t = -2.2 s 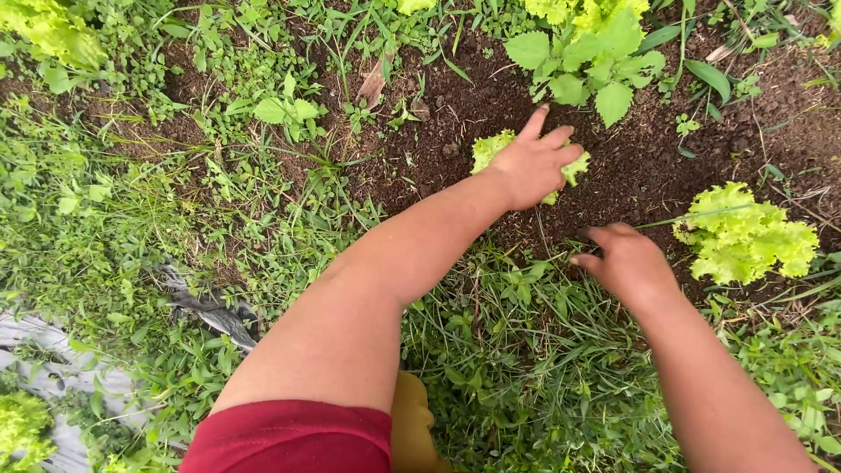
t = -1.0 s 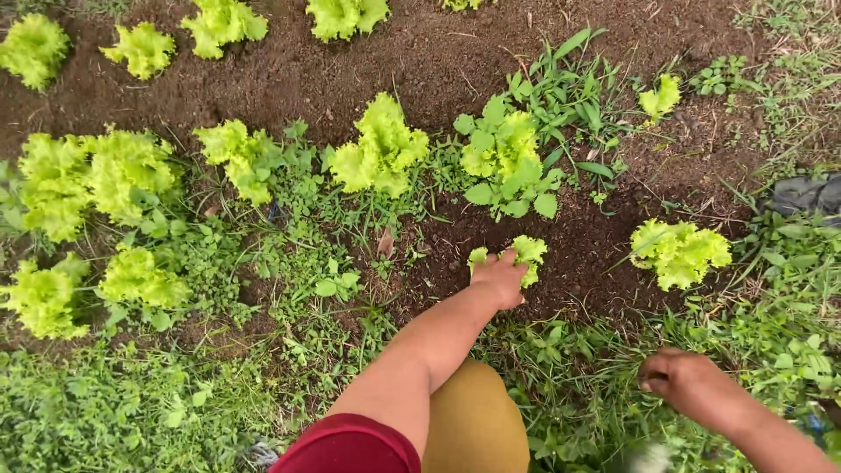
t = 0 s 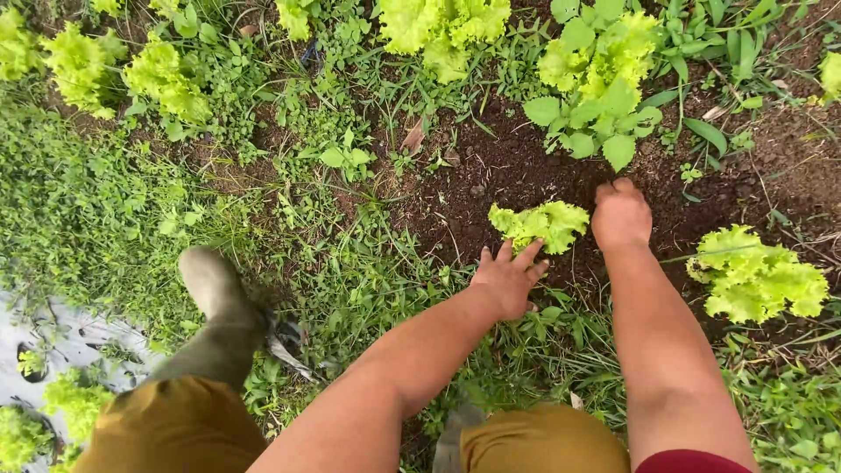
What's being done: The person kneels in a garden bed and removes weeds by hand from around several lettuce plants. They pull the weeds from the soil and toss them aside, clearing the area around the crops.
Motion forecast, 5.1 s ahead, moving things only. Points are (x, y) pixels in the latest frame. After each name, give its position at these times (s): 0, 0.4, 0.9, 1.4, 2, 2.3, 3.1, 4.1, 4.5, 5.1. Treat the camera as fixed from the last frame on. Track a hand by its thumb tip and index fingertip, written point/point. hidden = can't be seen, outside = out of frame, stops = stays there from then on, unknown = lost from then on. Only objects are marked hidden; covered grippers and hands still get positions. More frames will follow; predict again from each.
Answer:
left hand: (534, 309)/(542, 264) (534, 305)/(550, 268) (447, 241)/(451, 211) (383, 162)/(381, 146) (386, 175)/(380, 156) (406, 166)/(393, 148) (401, 124)/(396, 145) (397, 300)/(401, 267) (393, 280)/(394, 257) (387, 262)/(395, 242)
right hand: (599, 207)/(607, 197) (578, 156)/(598, 150) (488, 177)/(490, 165) (470, 131)/(475, 127) (468, 134)/(472, 133) (452, 134)/(472, 133) (445, 160)/(464, 173) (443, 177)/(449, 162) (452, 172)/(454, 172) (415, 286)/(414, 272)

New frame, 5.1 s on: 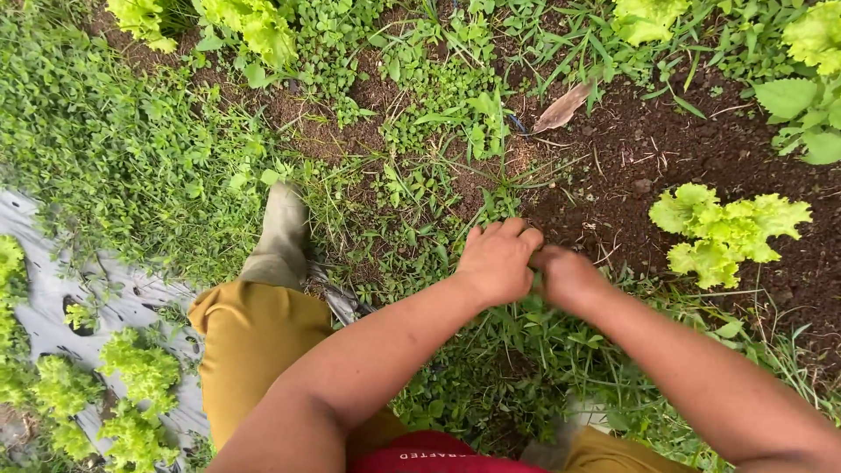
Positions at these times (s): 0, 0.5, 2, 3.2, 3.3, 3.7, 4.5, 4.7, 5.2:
long-bladed grass tuft: (503, 197) (503, 197) (526, 181) (528, 164) (529, 168) (575, 136) (466, 341) (457, 348) (457, 348)
left hand: (531, 271)/(535, 245) (556, 290)/(556, 266) (507, 176)/(503, 177) (512, 174)/(509, 172) (511, 173)/(510, 175) (541, 143)/(545, 149) (534, 195)/(531, 187) (528, 202)/(525, 196) (503, 203)/(502, 190)
right hand: (536, 292)/(532, 274) (595, 166)/(598, 148) (519, 194)/(527, 186) (515, 178)/(522, 181) (519, 182)/(523, 184) (545, 151)/(542, 124) (490, 347)/(475, 325) (495, 340)/(479, 314) (497, 236)/(506, 231)

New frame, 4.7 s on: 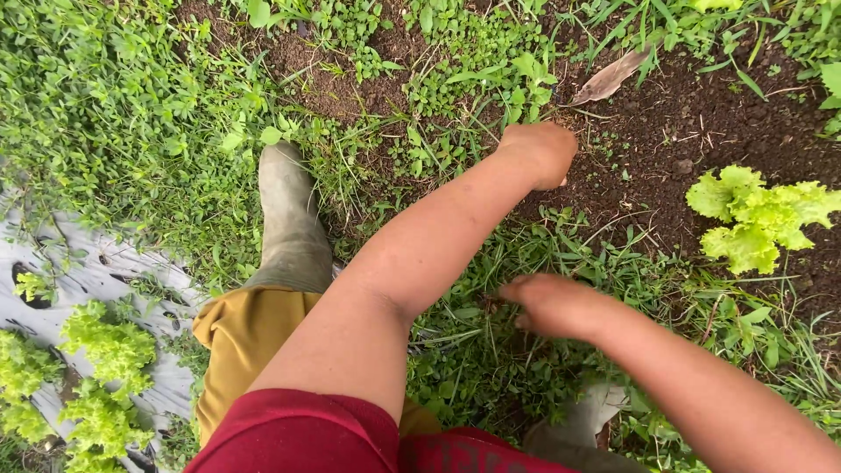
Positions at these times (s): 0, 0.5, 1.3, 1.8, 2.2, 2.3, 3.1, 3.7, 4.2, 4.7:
broad-leaved weed sprig: (530, 76) (530, 76) (530, 76) (530, 76) (530, 76) (530, 76) (530, 76) (561, 61) (533, 59) (526, 74)
left hand: (561, 177)/(556, 170) (532, 176)/(529, 163) (540, 155)/(534, 145) (543, 161)/(536, 141) (535, 157)/(531, 158) (537, 152)/(533, 154) (500, 67)/(500, 64) (470, 32)/(479, 35) (489, 27)/(499, 38) (488, 52)/(496, 65)
right hand: (520, 321)/(500, 294) (522, 213)/(528, 207) (518, 260)/(541, 263) (600, 156)/(621, 128) (592, 124)/(595, 113) (564, 129)/(585, 109) (553, 123)/(559, 110) (545, 108)/(549, 103) (530, 104)/(537, 101) (511, 132)/(526, 124)

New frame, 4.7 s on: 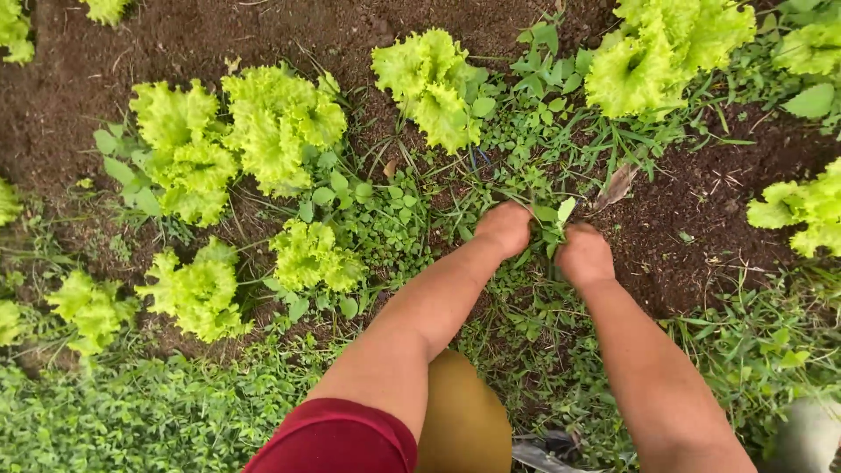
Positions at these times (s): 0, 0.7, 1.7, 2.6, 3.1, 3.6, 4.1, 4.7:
broad-leaved weed sprig: (556, 218) (631, 198) hidden hidden hidden hidden hidden hidden
small leafy weed clump: hidden hidden (679, 96) (663, 92) (674, 86) (724, 137) hidden hidden
bunch of narrow-leaved weeds: (624, 145) (624, 145) (624, 145) (624, 145) (624, 145) (624, 145) (624, 145) (589, 138)
left hand: (524, 228)/(531, 227) (542, 254)/(543, 250) (638, 280)/(596, 241) (646, 163)/(653, 130) (603, 104)/(632, 67) (598, 137)/(653, 87) (625, 240)/(616, 193) (630, 270)/(621, 220)
right hand: (562, 250)/(567, 236) (653, 214)/(655, 202) (669, 129)/(679, 121) (657, 110)/(674, 90) (662, 108)/(690, 77) (703, 158)/(702, 137) (635, 153)/(642, 142) (610, 135)/(601, 110)

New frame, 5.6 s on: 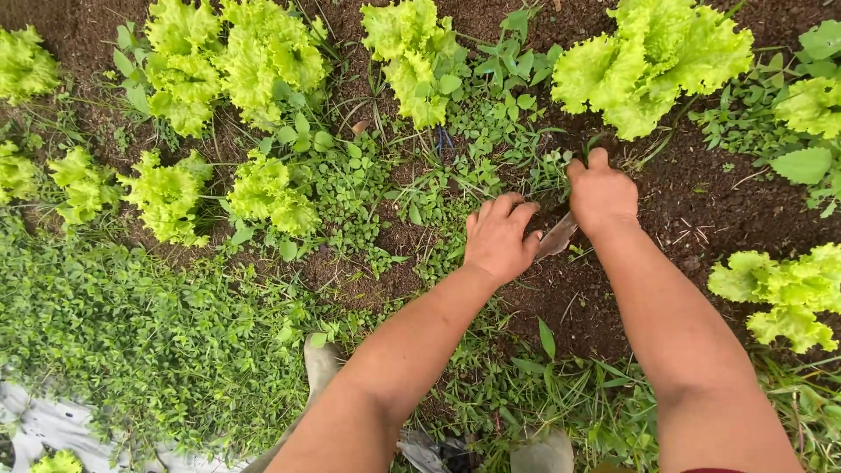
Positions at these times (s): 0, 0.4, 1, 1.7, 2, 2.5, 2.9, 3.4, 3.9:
dry brown leaf: (557, 236) (602, 222) (573, 263) (585, 257) (628, 279) (537, 452) (507, 444) stops
bunch of narrow-leaved weeds: (557, 175) (675, 151) (578, 180) (577, 170) (573, 196) (495, 379) (494, 409) stops
left hand: (536, 238)/(533, 211) (524, 258)/(522, 233) (527, 279)/(523, 251) (524, 292)/(520, 259) (532, 290)/(527, 257) (508, 259)/(506, 240) (549, 325)/(546, 281) (551, 324)/(547, 279) (502, 259)/(486, 228)
right hand: (580, 186)/(577, 176) (645, 178)/(649, 170) (582, 210)/(597, 200) (579, 191)/(604, 197) (612, 221)/(582, 171) (523, 426)/(486, 342) (632, 200)/(617, 185) (599, 204)/(582, 195) (598, 223)/(587, 205)

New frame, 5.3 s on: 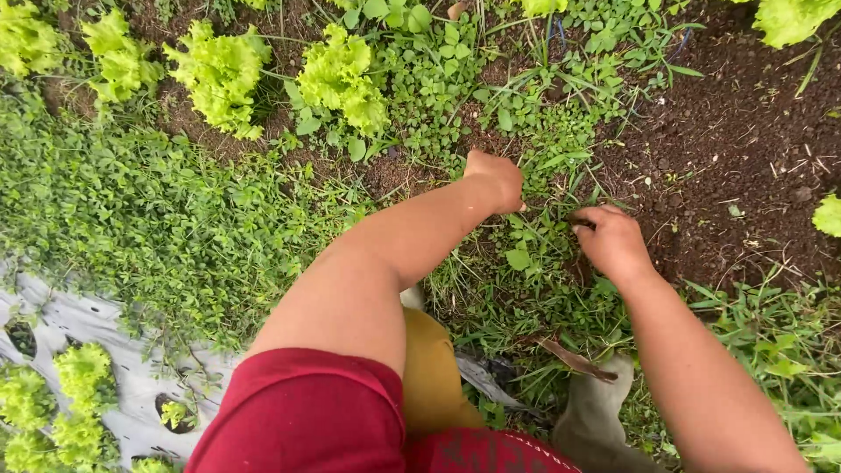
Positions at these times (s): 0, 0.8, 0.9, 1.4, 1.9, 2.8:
small grass tuft with pale roots: (506, 197) (504, 209) (504, 211) (502, 207) (547, 191) hidden
left hand: (521, 202)/(500, 198) (502, 206)/(492, 209) (507, 208)/(497, 216) (498, 210)/(489, 222) (536, 202)/(533, 209) (487, 201)/(492, 210)
right hand: (574, 229)/(576, 218) (547, 237)/(555, 221) (546, 237)/(553, 221) (549, 236)/(552, 222) (549, 234)/(553, 221) (548, 211)/(558, 200)

